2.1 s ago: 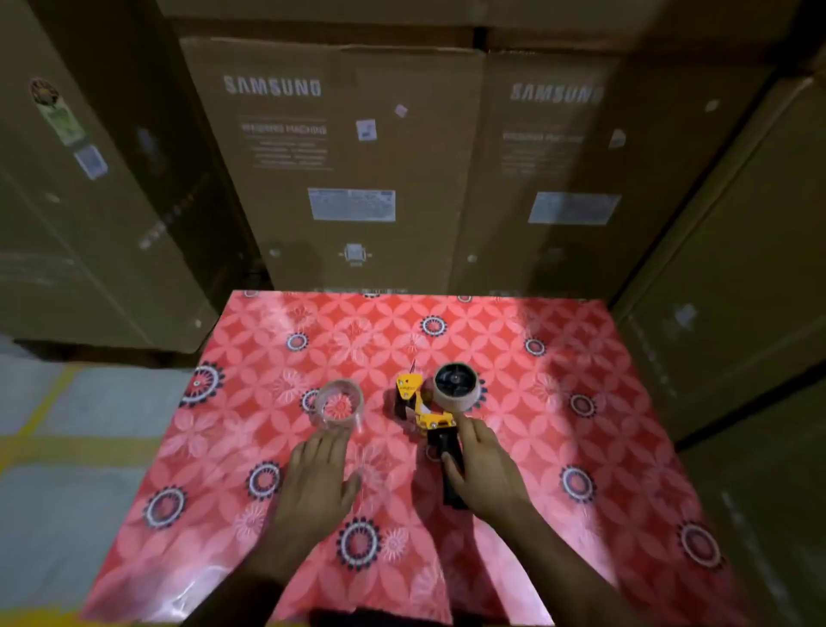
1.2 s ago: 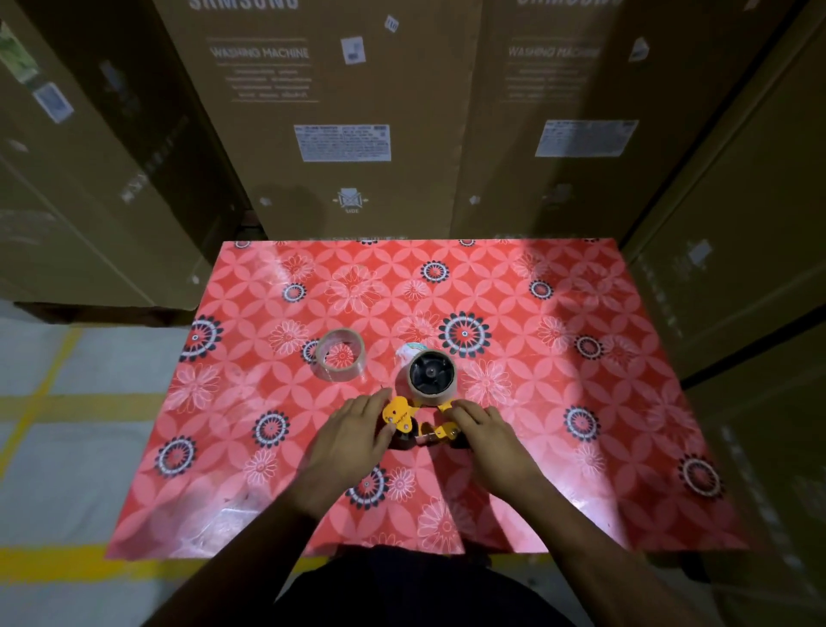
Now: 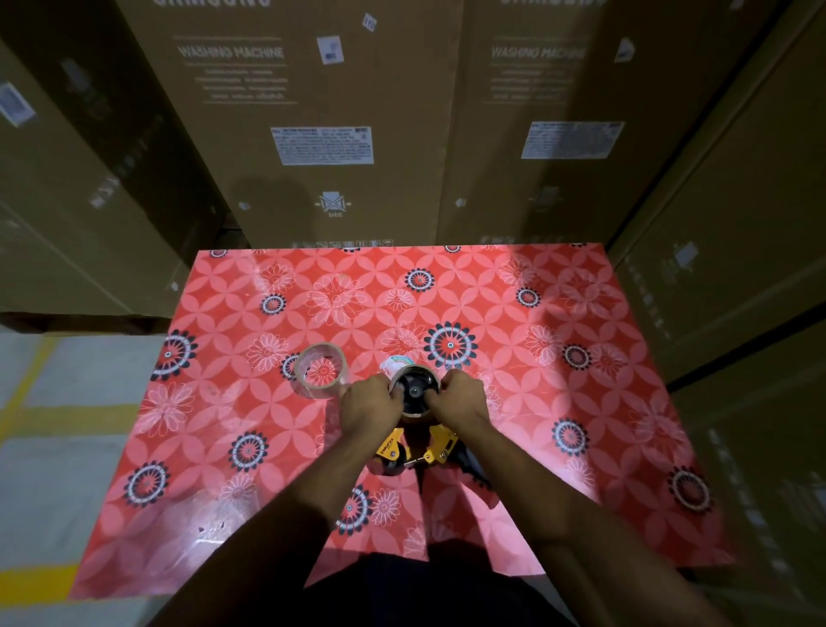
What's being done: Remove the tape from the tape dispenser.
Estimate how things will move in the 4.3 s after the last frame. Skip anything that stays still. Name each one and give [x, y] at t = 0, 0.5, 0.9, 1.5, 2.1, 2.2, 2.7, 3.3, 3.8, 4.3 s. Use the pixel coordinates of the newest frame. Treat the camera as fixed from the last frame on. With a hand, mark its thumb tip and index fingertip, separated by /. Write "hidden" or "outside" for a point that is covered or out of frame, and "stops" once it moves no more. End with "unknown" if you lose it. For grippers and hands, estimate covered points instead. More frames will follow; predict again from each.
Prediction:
left hand: [396, 385]/[387, 393] [399, 424]/[395, 388] [409, 424]/[394, 383] [411, 423]/[395, 377] [411, 421]/[397, 375] [409, 420]/[395, 375] [411, 421]/[396, 377] [403, 423]/[398, 372] [403, 427]/[394, 379] [410, 425]/[396, 378]
right hand: [431, 393]/[442, 394] [394, 415]/[428, 378] [395, 417]/[430, 372] [409, 407]/[433, 368] [409, 414]/[445, 363] [410, 415]/[439, 365] [412, 416]/[440, 366] [395, 415]/[433, 369] [403, 417]/[436, 367] [409, 408]/[436, 370]

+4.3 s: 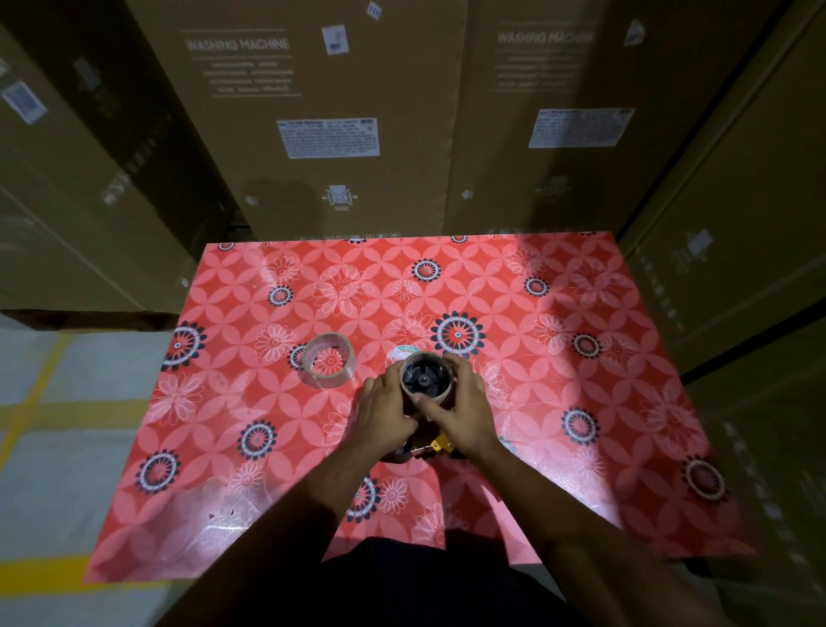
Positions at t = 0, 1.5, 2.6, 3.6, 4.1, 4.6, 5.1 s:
brownish tape roll: [426, 379] [428, 378] [425, 376] [429, 372] [431, 373] [443, 369] [435, 372]
right hand: [416, 396]/[443, 358] [409, 401]/[441, 356] [419, 390]/[445, 351] [423, 388]/[448, 350] [415, 389]/[449, 352] [423, 384]/[459, 348] [415, 394]/[452, 352]

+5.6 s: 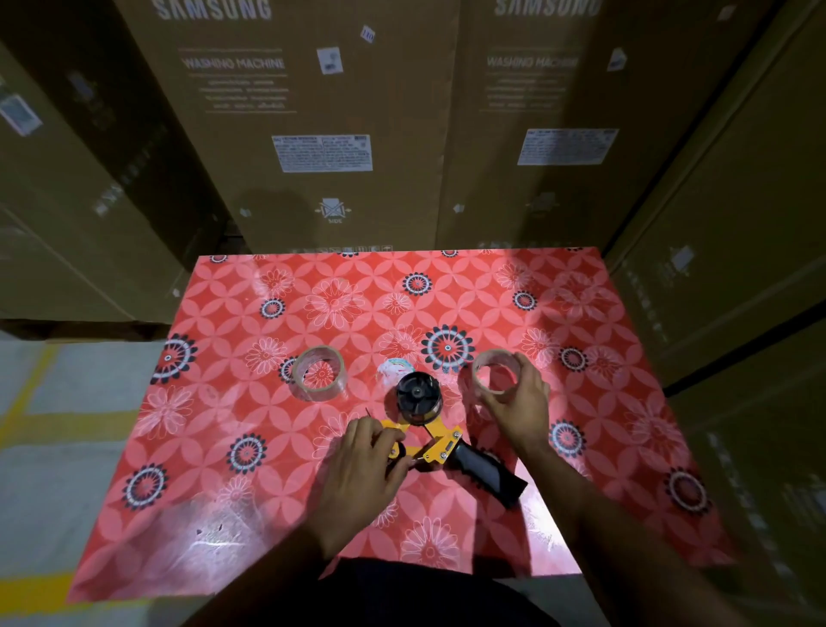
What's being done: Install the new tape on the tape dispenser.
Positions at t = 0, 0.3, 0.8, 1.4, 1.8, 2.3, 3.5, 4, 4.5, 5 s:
yellow and black tape dispenser: [435, 441] [435, 442] [416, 396] [387, 368] [395, 380] stops
clear tape roll: [319, 374] [319, 374] [319, 374] [319, 374] [318, 364] [350, 393] [371, 421] [377, 431] [373, 426] [372, 424]
left hand: [409, 457]/[398, 442] [409, 457]/[401, 440] [385, 456]/[388, 408] [323, 436]/[334, 397] [318, 400]/[346, 369] [348, 391]/[343, 365] [360, 415]/[362, 389] [363, 417]/[365, 396] [365, 429]/[363, 385] [361, 414]/[361, 396]
right hand: [476, 393]/[516, 358] [457, 417]/[456, 372] [403, 442]/[401, 401] [387, 418]/[393, 368] [387, 439]/[387, 395] [364, 401]/[356, 365] [377, 412]/[368, 386] [379, 405]/[372, 388] [383, 410]/[375, 391] [373, 414]/[365, 385]

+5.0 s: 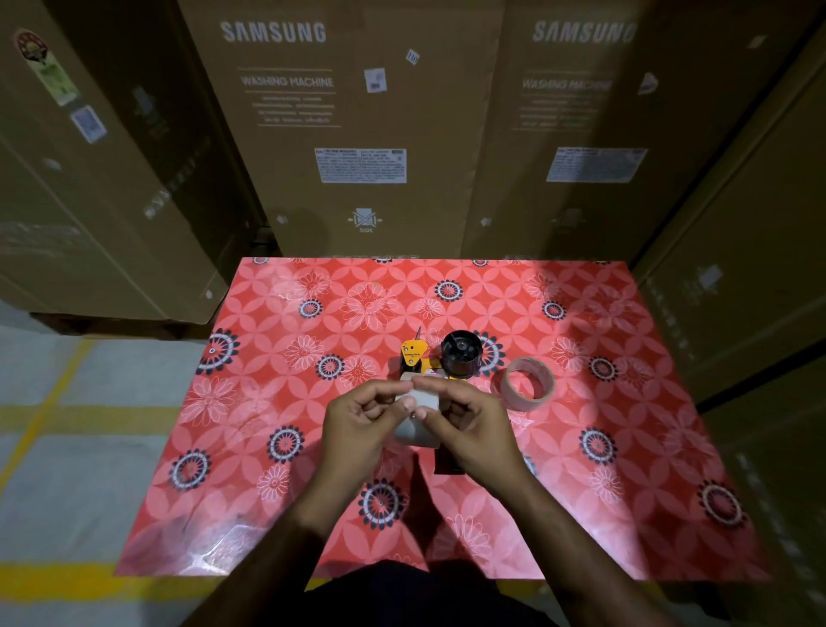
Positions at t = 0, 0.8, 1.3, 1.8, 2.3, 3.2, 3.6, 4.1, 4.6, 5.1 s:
clear tape roll: [418, 414] [419, 411] [430, 423] [417, 405] [415, 429] [416, 432] [418, 434] [429, 426] [450, 396] [468, 353]
left hand: [409, 403]/[411, 386] [408, 393]/[413, 377] [427, 445]/[423, 395] [409, 412]/[409, 400] [393, 402]/[395, 406] [375, 379]/[380, 382] [358, 381]/[366, 388] [371, 381]/[373, 392] [373, 400]/[375, 398] [404, 368]/[393, 340]
right hand: [421, 403]/[415, 376] [415, 420]/[417, 379] [437, 388]/[431, 391] [416, 418]/[428, 412] [418, 425]/[423, 428] [407, 418]/[404, 427] [411, 428]/[409, 432] [420, 437]/[427, 416] [444, 431]/[458, 369] [458, 388]/[475, 325]

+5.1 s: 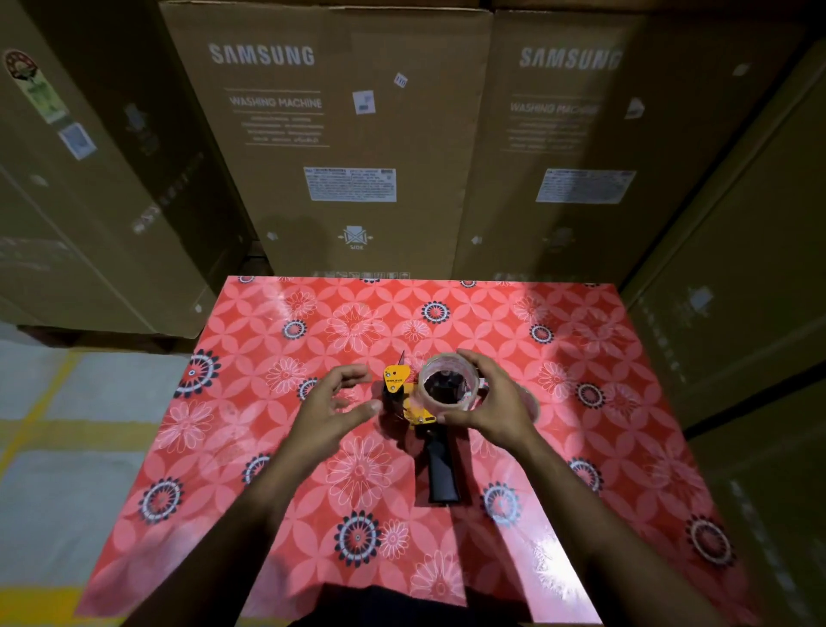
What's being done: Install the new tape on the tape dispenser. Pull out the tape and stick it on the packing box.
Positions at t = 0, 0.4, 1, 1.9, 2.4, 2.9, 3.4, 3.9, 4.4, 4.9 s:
clear tape roll: [448, 384] [438, 368] [450, 369] [443, 375] [441, 373] [441, 375] [441, 385] stops
left hand: [380, 400]/[370, 370] [437, 392]/[423, 340] [451, 381]/[436, 334] [441, 386]/[426, 339] [444, 377]/[431, 345] [431, 380]/[422, 341] [385, 441]/[400, 413] [410, 405]/[418, 392] [417, 419]/[426, 402] [420, 419]/[415, 422]
right hand: [436, 420]/[457, 354] [428, 394]/[445, 338] [443, 393]/[456, 347] [439, 393]/[457, 344] [449, 381]/[453, 346] [444, 383]/[454, 349] [427, 463]/[430, 404] [435, 467]/[435, 414] [439, 470]/[427, 414] [438, 524]/[425, 445]

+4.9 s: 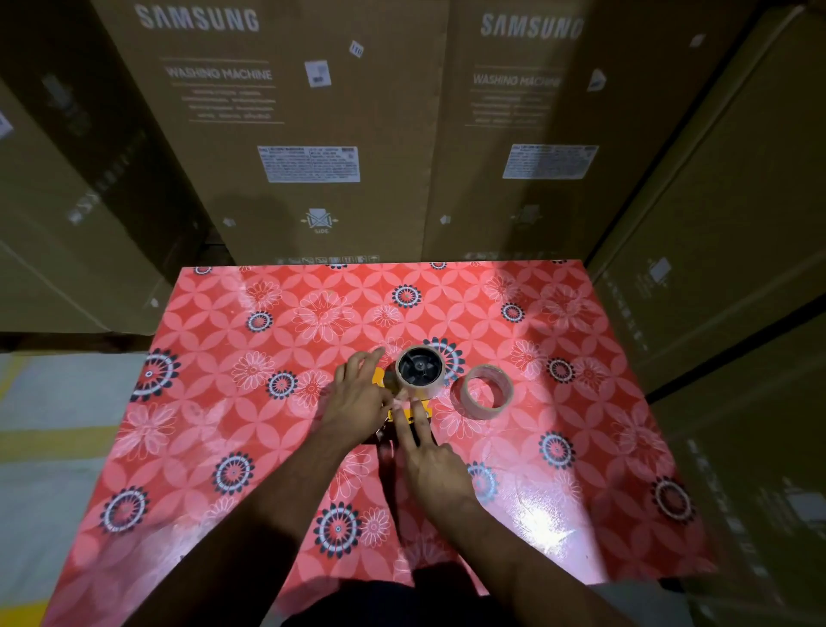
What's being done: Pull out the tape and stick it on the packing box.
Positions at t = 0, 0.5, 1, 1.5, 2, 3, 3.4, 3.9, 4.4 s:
yellow and black tape dispenser: [407, 410] [406, 416] [401, 416] [400, 415] [389, 417] [381, 415] [401, 419] [399, 418] [393, 420]
clear tape roll: [421, 370] [421, 370] [421, 370] [421, 370] [421, 370] [421, 370] [421, 370] [403, 371] [400, 373]
left hand: [396, 406]/[391, 409] [386, 416]/[370, 432] [361, 437]/[341, 442] [333, 445]/[317, 452] [322, 450]/[304, 459] [319, 469]/[307, 466] [306, 471]/[298, 453] [290, 491]/[279, 463] [282, 520]/[268, 476]
right hand: [419, 508]/[402, 431] [421, 517]/[402, 443] [441, 463]/[406, 406] [422, 465]/[411, 413] [404, 457]/[403, 408] [380, 436]/[401, 418] [441, 391]/[443, 413] [436, 385]/[391, 456] [395, 402]/[403, 448]

